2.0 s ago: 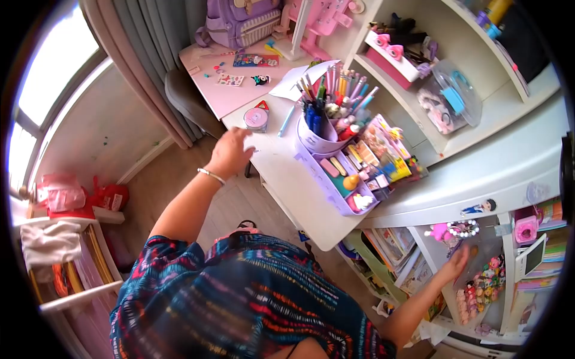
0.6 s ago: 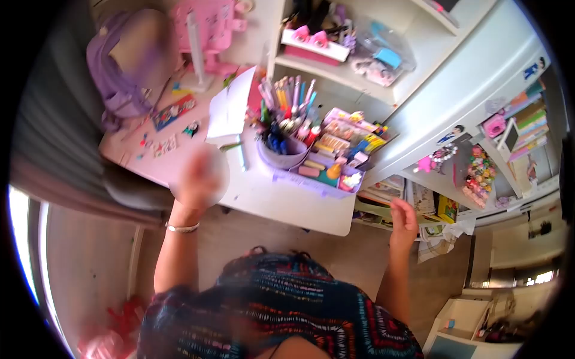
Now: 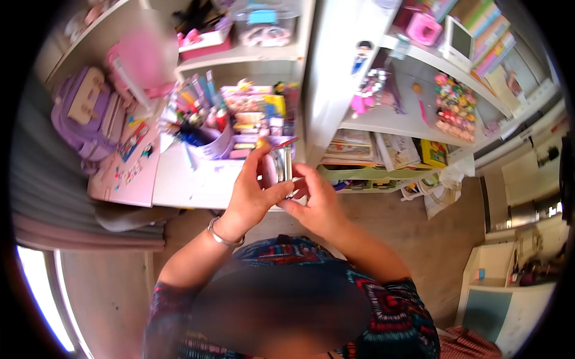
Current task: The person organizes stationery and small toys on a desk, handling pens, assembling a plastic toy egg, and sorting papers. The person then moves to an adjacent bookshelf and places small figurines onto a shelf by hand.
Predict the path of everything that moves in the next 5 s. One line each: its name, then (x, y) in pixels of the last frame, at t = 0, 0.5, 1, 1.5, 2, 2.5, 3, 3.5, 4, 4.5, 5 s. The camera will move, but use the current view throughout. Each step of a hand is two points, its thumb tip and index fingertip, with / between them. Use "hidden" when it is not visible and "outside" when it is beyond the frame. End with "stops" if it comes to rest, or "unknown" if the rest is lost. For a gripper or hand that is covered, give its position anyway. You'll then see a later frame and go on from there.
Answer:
round pink case with red triangle: (277, 169) (340, 169) (274, 200) (206, 205) (207, 204) (207, 202) (214, 197) (247, 189) (226, 189) (221, 191) (182, 182)
white paper sheets: (169, 124) (169, 124) (169, 124) (169, 124) (146, 112) (120, 120) (133, 141) stops
pink toy egg half with base: hidden hidden hidden (164, 122) (164, 122) (164, 122) (164, 122) (177, 122) (161, 138) (151, 173) (146, 176)
left hand: (290, 185)/(269, 151) (334, 181)/(321, 145) (230, 196)/(227, 179) (161, 156)/(148, 138) (135, 132)/(138, 132) (107, 142)/(106, 133) (148, 139)/(142, 122) (177, 118)/(176, 120) (157, 139)/(161, 137) (146, 172)/(149, 169) (143, 175)/(147, 175)
right hand: (278, 206)/(291, 165) (345, 192)/(341, 163) (277, 208)/(272, 186) (199, 206)/(205, 193) (197, 207)/(205, 193) (196, 204)/(203, 190) (202, 196)/(210, 184) (240, 187)/(245, 176) (217, 185)/(223, 173) (210, 189)/(217, 179) (174, 171)/(173, 159)

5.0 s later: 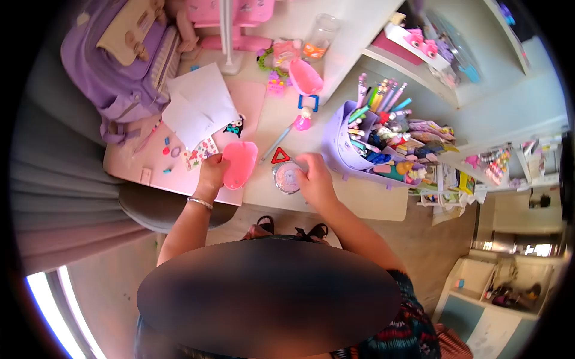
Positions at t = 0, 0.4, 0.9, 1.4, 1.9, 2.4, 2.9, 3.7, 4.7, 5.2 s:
light blue pen: (277, 143) (278, 144) (279, 145) (396, 208) (426, 195) (420, 184) (427, 184) (427, 183) (438, 181) (440, 177)
right hand: (298, 170)/(303, 156) (271, 141)/(274, 139) (276, 147)/(285, 134) (397, 203)/(407, 188) (422, 201)/(419, 179) (415, 183)/(411, 170) (421, 180)/(415, 170) (453, 183)/(431, 186) (464, 181)/(444, 188) (468, 184)/(451, 188)

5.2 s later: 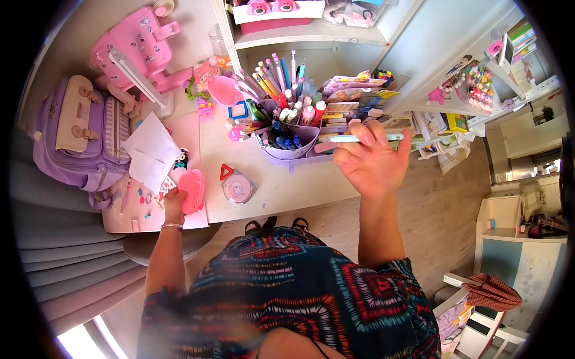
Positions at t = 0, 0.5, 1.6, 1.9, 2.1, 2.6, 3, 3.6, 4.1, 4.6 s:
light blue pen: (361, 138) (353, 131) (351, 159) (341, 159) (320, 143) (315, 136) (313, 135) (318, 130) (291, 122) (247, 156)
right hand: (415, 131)/(386, 145) (415, 124)/(371, 131) (419, 136)/(381, 160) (407, 132)/(370, 160) (383, 116)/(333, 137) (389, 118)/(320, 124) (388, 121)/(320, 126) (387, 115)/(350, 129) (373, 96)/(330, 120) (319, 123)/(265, 155)

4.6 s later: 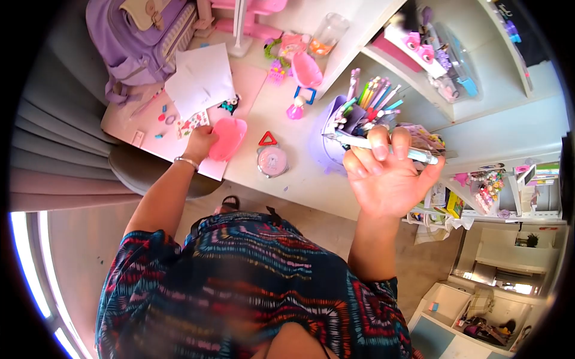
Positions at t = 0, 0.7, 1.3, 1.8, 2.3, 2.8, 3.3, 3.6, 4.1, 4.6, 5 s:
light blue pen: (381, 147) (289, 154) (235, 121) (188, 95) (188, 92) (194, 92) (258, 146) (330, 198) (338, 181) (342, 184) (342, 184)
pink toy egg half with base: (227, 138) (231, 139) (229, 140) (221, 133) (222, 131) (222, 130) (225, 132) (224, 134) (224, 134) (226, 134) (251, 132)
left hand: (216, 136)/(217, 135) (217, 135)/(217, 137) (215, 137)/(213, 123) (206, 132)/(189, 115) (206, 132)/(190, 116) (206, 131)/(192, 117) (210, 128)/(195, 110) (211, 131)/(201, 113) (212, 128)/(205, 115) (215, 131)/(211, 123) (236, 126)/(236, 119)
right hand: (446, 160)/(406, 158) (318, 142)/(300, 150) (235, 126)/(237, 120) (190, 101)/(190, 97) (190, 97)/(190, 94) (197, 96)/(197, 95) (260, 151)/(256, 148) (336, 197)/(333, 192) (342, 188)/(343, 177) (323, 187)/(322, 183) (325, 183)/(324, 181)

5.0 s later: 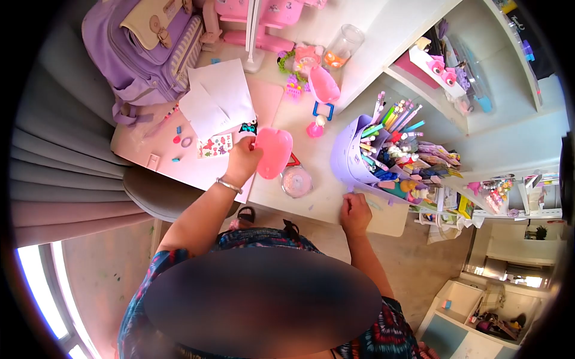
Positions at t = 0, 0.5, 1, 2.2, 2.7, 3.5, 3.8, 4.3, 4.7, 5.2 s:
pink toy egg half with base: (273, 153) (250, 158) (245, 173) (245, 170) (235, 180) (245, 201) (253, 182) (253, 176) (253, 192) (247, 199)
pink toy egg half: (323, 85) (323, 85) (323, 85) (285, 100) (272, 160) (280, 182) (294, 166) (298, 168) (305, 170) (313, 177)
left hand: (258, 148)/(256, 140) (242, 156)/(247, 150) (237, 169)/(241, 160) (234, 167)/(240, 157) (232, 160)/(255, 150) (245, 159)/(267, 169) (224, 160)/(259, 155) (249, 180)/(254, 143) (263, 205)/(250, 166) (263, 220)/(246, 170)
right hand: (348, 200)/(347, 198) (346, 208)/(346, 206) (327, 208)/(327, 203) (282, 114)/(284, 100) (287, 160)/(279, 152) (267, 220)/(261, 157) (271, 187)/(279, 142) (273, 201)/(284, 137) (283, 209)/(289, 137) (284, 227)/(299, 142)

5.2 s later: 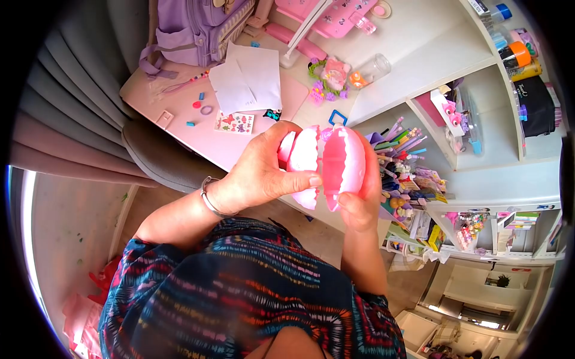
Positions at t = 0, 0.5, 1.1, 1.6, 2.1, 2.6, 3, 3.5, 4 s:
pink toy egg half with base: (303, 166) (308, 168) (305, 168) (296, 162) (290, 154) (290, 151) (297, 148) (287, 153) (292, 172)
pink toy egg half: (346, 166) (343, 167) (341, 168) (331, 160) (322, 152) (319, 149) (327, 148) (315, 154) (313, 177)
left hand: (321, 185)/(303, 142) (324, 196)/(311, 136) (321, 202)/(311, 136) (316, 159)/(300, 129) (302, 128)/(298, 124) (304, 122)/(298, 120) (313, 126)/(304, 118) (310, 132)/(307, 123) (300, 141)/(292, 138)
right hand: (339, 194)/(351, 132) (323, 206)/(352, 140) (321, 209)/(348, 139) (332, 179)/(330, 128) (325, 157)/(322, 123) (316, 160)/(328, 118) (325, 162)/(342, 118) (324, 163)/(331, 122) (316, 162)/(321, 133)

